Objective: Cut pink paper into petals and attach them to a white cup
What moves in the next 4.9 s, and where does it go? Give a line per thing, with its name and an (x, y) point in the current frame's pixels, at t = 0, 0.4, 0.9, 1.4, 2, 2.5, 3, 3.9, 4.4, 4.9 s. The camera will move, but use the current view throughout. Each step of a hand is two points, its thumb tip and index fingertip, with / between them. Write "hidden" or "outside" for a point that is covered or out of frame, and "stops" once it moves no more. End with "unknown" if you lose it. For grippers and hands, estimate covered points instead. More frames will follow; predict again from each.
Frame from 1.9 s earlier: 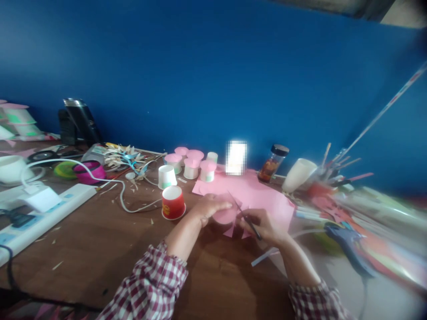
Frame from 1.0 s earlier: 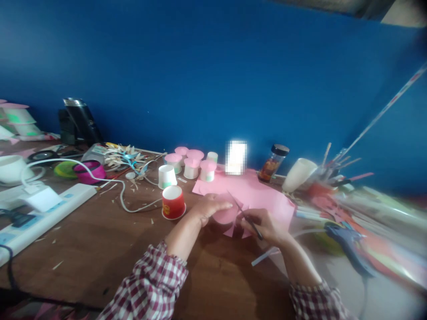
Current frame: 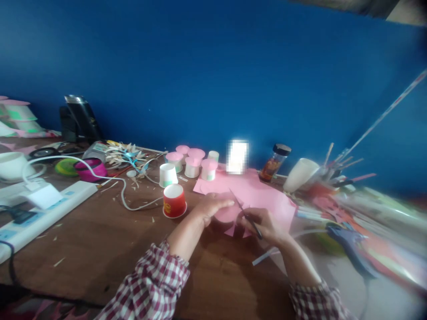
left hand: (235, 201)/(226, 194) (234, 201)/(225, 195) (233, 202)/(226, 196) (236, 203)/(231, 200) (236, 204)/(233, 202) (235, 202)/(231, 198) (234, 202)/(231, 199) (235, 203)/(229, 199) (235, 203)/(230, 200) (234, 204)/(226, 197)

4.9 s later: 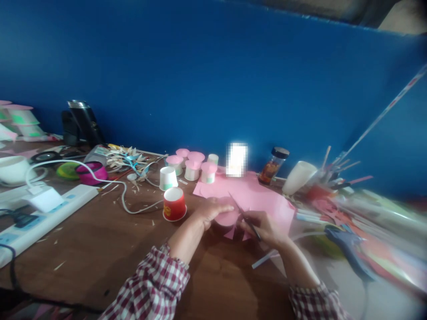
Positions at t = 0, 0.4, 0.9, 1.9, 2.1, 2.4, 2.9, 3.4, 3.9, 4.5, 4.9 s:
left hand: (234, 206)/(226, 200) (235, 204)/(232, 202) (235, 205)/(232, 203) (236, 205)/(232, 202) (236, 205)/(232, 203) (236, 205)/(233, 203) (236, 206)/(232, 204) stops

